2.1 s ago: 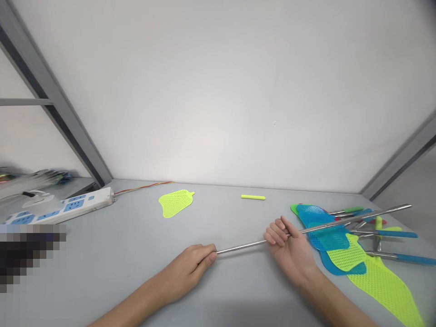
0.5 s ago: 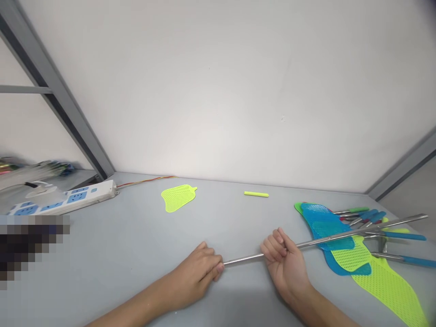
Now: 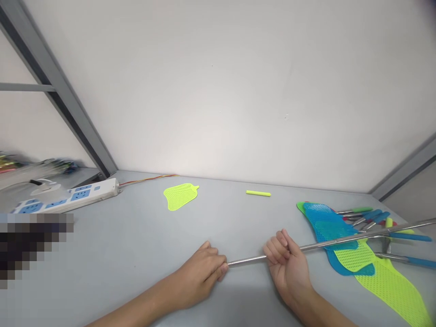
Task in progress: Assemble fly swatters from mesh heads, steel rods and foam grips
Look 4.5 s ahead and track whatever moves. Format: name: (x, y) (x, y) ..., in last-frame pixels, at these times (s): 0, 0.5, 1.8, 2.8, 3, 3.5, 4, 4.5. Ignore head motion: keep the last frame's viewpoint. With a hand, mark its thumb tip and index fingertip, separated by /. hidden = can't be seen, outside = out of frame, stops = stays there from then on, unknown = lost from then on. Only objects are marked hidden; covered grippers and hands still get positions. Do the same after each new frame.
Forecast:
telescopic steel rod: (311, 247) (311, 234) (312, 231) (314, 241) (316, 246) (322, 266) (324, 280) (312, 274)
left hand: (229, 265)/(219, 285) (228, 262)/(219, 282) (223, 255)/(221, 267) (222, 251)/(217, 271) (222, 255)/(217, 272) (223, 263)/(219, 281) (231, 277)/(221, 297) (227, 284)/(223, 299)
right hand: (286, 230)/(287, 248) (284, 220)/(288, 235) (294, 215)/(300, 225) (299, 222)/(299, 239) (301, 226)/(300, 243) (305, 239)/(303, 262) (302, 249)/(298, 275) (292, 247)/(288, 272)

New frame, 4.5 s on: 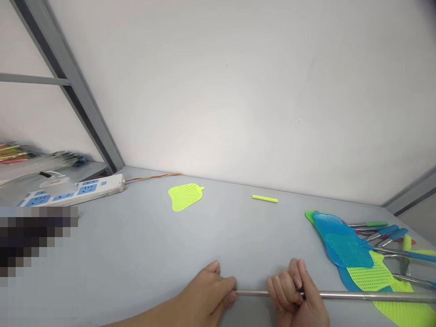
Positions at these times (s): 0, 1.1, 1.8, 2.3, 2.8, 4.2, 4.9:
telescopic steel rod: (327, 294) (313, 255) (309, 240) (296, 226) (293, 224) (313, 252) (285, 237)
left hand: (231, 296)/(227, 313) (229, 288)/(228, 305) (229, 266)/(222, 285) (226, 253)/(220, 267) (225, 253)/(218, 268) (227, 263)/(217, 282) (230, 264)/(216, 279)
right hand: (303, 261)/(298, 288) (263, 246)/(257, 271) (261, 231)/(255, 253) (271, 214)/(272, 228) (276, 212)/(280, 225) (281, 232)/(278, 255) (271, 223)/(269, 242)

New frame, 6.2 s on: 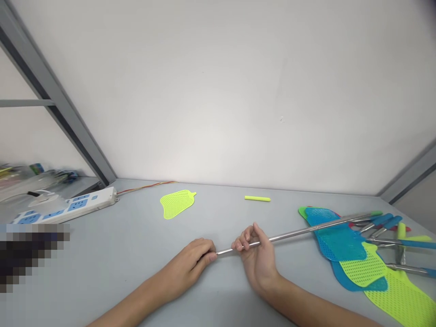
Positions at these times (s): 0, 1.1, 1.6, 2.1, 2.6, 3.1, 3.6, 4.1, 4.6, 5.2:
telescopic steel rod: (289, 235) (275, 221) (274, 222) (274, 220) (288, 211) (290, 229) (292, 232) (293, 234) (297, 233) (295, 237)
left hand: (216, 252)/(214, 265) (214, 247)/(210, 262) (212, 246)/(210, 259) (213, 246)/(208, 262) (211, 249)/(203, 265) (213, 259)/(204, 278) stops
right hand: (257, 224)/(252, 240) (275, 204)/(280, 210) (275, 207)/(280, 211) (273, 205)/(279, 209) (281, 194)/(285, 211) (289, 205)/(290, 228) (289, 210)/(289, 232) (289, 212)/(290, 235) (294, 212)/(290, 235) (289, 216)/(285, 240)

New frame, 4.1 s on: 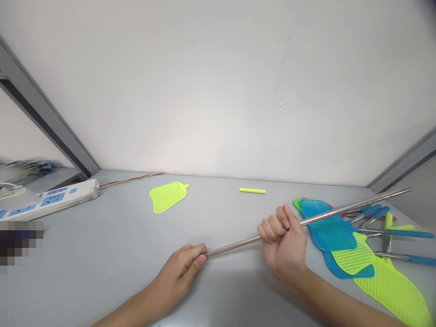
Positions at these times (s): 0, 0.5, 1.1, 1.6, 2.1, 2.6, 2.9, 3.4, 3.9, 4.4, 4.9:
telescopic steel rod: (290, 228) (294, 227) (292, 231) (285, 234) (279, 238) (272, 230) (270, 217) (270, 212) (274, 214) (278, 215) (266, 221)
left hand: (207, 254)/(197, 273) (207, 253)/(195, 273) (207, 254)/(194, 273) (209, 258)/(196, 278) (211, 262)/(199, 284) (213, 261)/(201, 282) (211, 255)/(200, 277) (210, 252)/(198, 274) (211, 254)/(199, 275) (212, 257)/(203, 277) (210, 260)/(202, 282)
right hand: (286, 206)/(286, 229) (292, 206)/(286, 229) (286, 210)/(282, 234) (283, 213)/(277, 237) (277, 218)/(273, 241) (270, 209)/(269, 229) (266, 198)/(269, 215) (286, 180)/(297, 189) (315, 164)/(329, 171) (339, 156)/(357, 160) (320, 166)/(334, 172)

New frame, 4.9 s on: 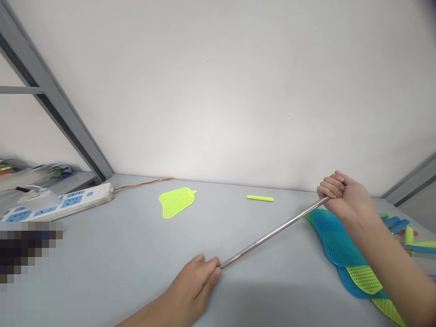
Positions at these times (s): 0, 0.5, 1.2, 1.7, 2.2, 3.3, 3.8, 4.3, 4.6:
telescopic steel rod: (277, 231) (274, 228) (264, 233) (264, 233) (261, 236) (254, 242) (251, 246) (247, 250) (246, 250)
right hand: (332, 175)/(347, 182) (329, 177)/(344, 187) (316, 179)/(326, 191) (315, 181)/(325, 193) (310, 185)/(318, 197) (298, 196)/(306, 208) (288, 204)/(295, 218) (284, 212)/(290, 224) (282, 213)/(289, 224)

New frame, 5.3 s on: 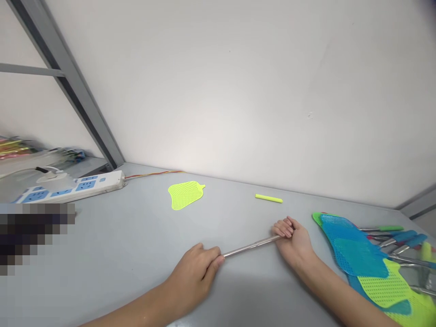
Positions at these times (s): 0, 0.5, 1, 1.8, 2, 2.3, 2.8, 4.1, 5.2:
telescopic steel rod: (251, 246) (247, 239) (244, 239) (245, 237) stops
left hand: (222, 257)/(212, 278) (219, 243)/(215, 259) (219, 246)/(214, 256) (220, 242)/(212, 256) (220, 241)/(210, 256) (221, 242)/(210, 256) (221, 242)/(210, 257) (221, 243)/(210, 257) (216, 241)/(207, 258)

